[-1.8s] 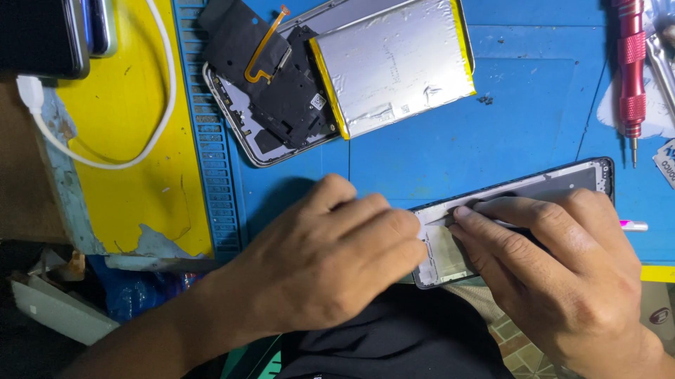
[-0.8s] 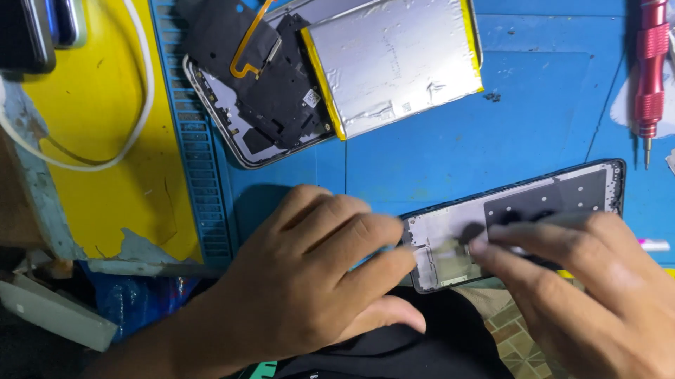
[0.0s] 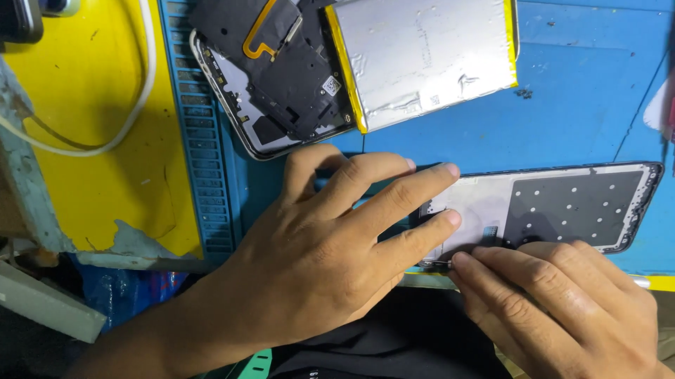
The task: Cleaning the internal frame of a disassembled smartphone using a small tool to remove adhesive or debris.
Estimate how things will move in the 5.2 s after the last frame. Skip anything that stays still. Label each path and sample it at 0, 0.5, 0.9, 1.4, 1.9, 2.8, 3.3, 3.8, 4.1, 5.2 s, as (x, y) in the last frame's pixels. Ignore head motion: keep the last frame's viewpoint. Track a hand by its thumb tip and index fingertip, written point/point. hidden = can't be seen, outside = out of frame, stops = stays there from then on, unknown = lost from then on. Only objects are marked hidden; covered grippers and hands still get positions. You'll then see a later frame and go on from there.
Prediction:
thin craft knife with pink and silver handle: (538, 273) (540, 258) (542, 248) (543, 235) (543, 232) (545, 251) (551, 232) (548, 221) (550, 224) outside
silver battery with yellow edges: (422, 53) (422, 53) (422, 53) (422, 53) (422, 53) (422, 53) (422, 53) (422, 53) (422, 53) (443, 38)
left hand: (423, 225)/(451, 219) (428, 221)/(451, 214) (431, 226)/(453, 211) (432, 228)/(453, 212) (431, 231)/(454, 207) (432, 222)/(456, 213) (417, 269)/(482, 178) (404, 241)/(518, 147) (395, 218)/(522, 146) (518, 257)/(592, 156)
right hand: (458, 275)/(459, 258) (457, 281)/(453, 255) (457, 271)/(453, 254) (471, 275)/(449, 242) (473, 282)/(447, 241) (458, 257)/(457, 241) (459, 220)/(465, 210) (461, 194)/(469, 191) (470, 183)/(466, 189) outside

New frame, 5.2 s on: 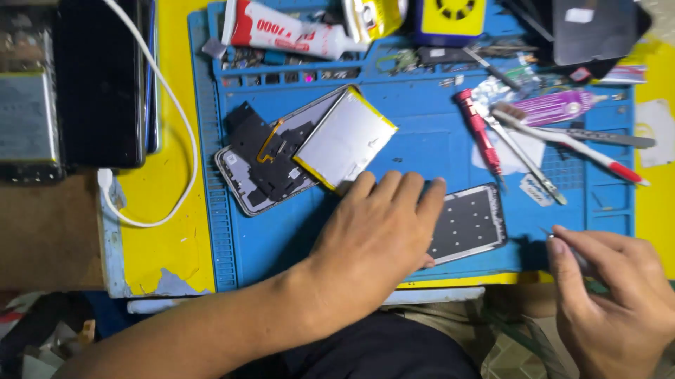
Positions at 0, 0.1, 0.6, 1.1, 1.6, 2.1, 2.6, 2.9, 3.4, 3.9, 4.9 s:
smartphone internal frame: (432, 231) (439, 236) (444, 246) (441, 226) stops
thin craft knife with pink and silver handle: (599, 278) (613, 292) (612, 306) (499, 292) (489, 283) (494, 278) (494, 281) (494, 272) (509, 265) (496, 284) (489, 292)
left hand: (430, 261)/(434, 186) (439, 253)/(434, 209) (435, 255)/(422, 234) (411, 272)/(408, 249) (410, 309)/(434, 240) (413, 308)/(434, 241) (413, 307)/(433, 238) (412, 312)/(433, 240) (425, 292)/(405, 316) (411, 264)/(400, 261) (415, 293)/(427, 240)
right hand: (557, 236)/(564, 226) (569, 245)/(577, 234) (556, 278)/(563, 273) (455, 310)/(452, 291) (446, 308)/(438, 288) (451, 310)/(441, 286) (455, 309)/(441, 288) (451, 300)/(445, 278) (461, 284)/(460, 268) (447, 306)/(446, 284) (440, 294)/(440, 287)

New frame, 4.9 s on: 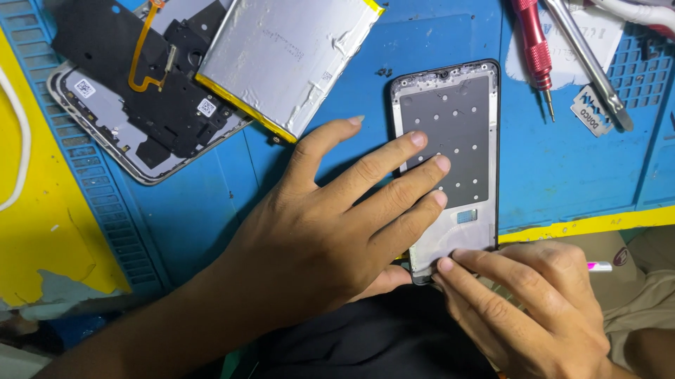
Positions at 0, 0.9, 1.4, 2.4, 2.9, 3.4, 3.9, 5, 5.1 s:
thin craft knife with pink and silver handle: (515, 267) (511, 258) (514, 257) (515, 252) (514, 247) (513, 246) (515, 243) (518, 224) (517, 226)
left hand: (409, 268)/(430, 203) (411, 268)/(430, 201) (414, 274)/(431, 201) (407, 269)/(430, 202) (405, 274)/(433, 197) (408, 271)/(430, 197) (407, 272)/(434, 196) (401, 280)/(457, 177) (400, 279)/(457, 177)
right hand: (444, 269)/(444, 260) (445, 266)/(443, 256) (444, 261)/(444, 254) (439, 257)/(442, 250) (437, 251)/(441, 246) (437, 255)/(442, 246) (436, 247)/(440, 243) (437, 229)/(442, 222) (438, 232)/(443, 224)

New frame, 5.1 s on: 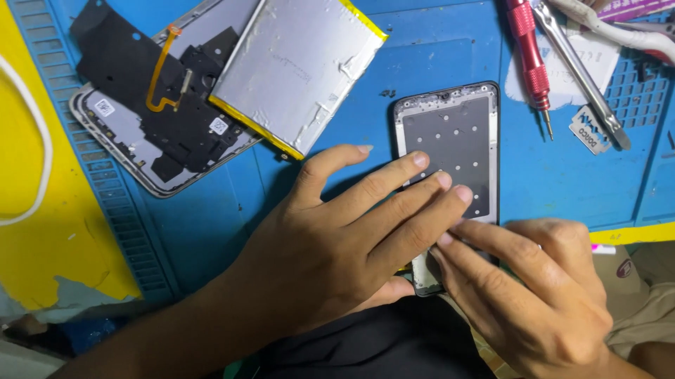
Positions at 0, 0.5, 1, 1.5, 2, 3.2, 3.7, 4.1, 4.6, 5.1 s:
thin craft knife with pink and silver handle: (515, 243) (516, 232) (515, 230) (514, 233) (515, 218) (514, 217) (518, 198) (518, 200) (521, 178) (524, 145)
left hand: (401, 289)/(457, 195) (403, 282)/(461, 193) (404, 275)/(466, 191) (405, 244)/(470, 153) (409, 248)/(473, 143) (419, 211)/(478, 142) (408, 243)/(482, 142) (421, 156)/(496, 104) (410, 198)/(505, 91) (394, 143)/(532, 71)
right hand: (438, 246)/(442, 239) (440, 232)/(442, 225) (439, 227)/(445, 221) (435, 235)/(443, 227) (438, 225)/(444, 213) (438, 222)/(443, 207) (439, 204)/(447, 191) (440, 208)/(443, 190) (442, 191)/(443, 176) (443, 164)/(457, 151)

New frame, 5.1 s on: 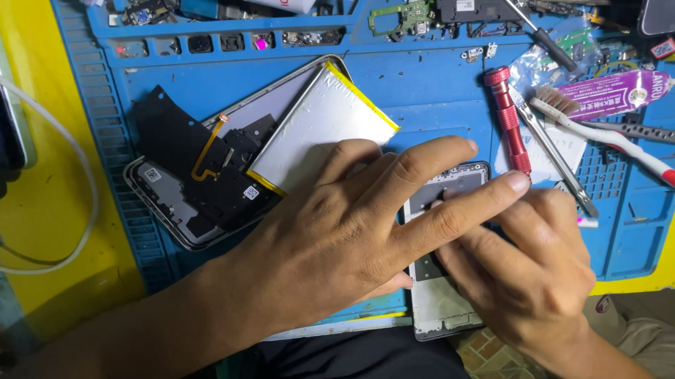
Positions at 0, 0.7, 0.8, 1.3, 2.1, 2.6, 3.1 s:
thin craft knife with pink and silver handle: (506, 215) (503, 202) (503, 202) (501, 186) (507, 313) (504, 330) (504, 324)
left hand: (397, 207)/(510, 175) (420, 341)/(428, 261) (420, 338)/(427, 260) (419, 338)/(427, 264) (414, 325)/(427, 258) (426, 329)/(426, 259) (425, 328)/(428, 260)
right hand: (438, 224)/(450, 214) (436, 209)/(435, 193) (435, 211)/(435, 196) (436, 195)/(434, 182) (449, 320)/(450, 304) (446, 335)/(444, 322) (443, 325)/(442, 316)

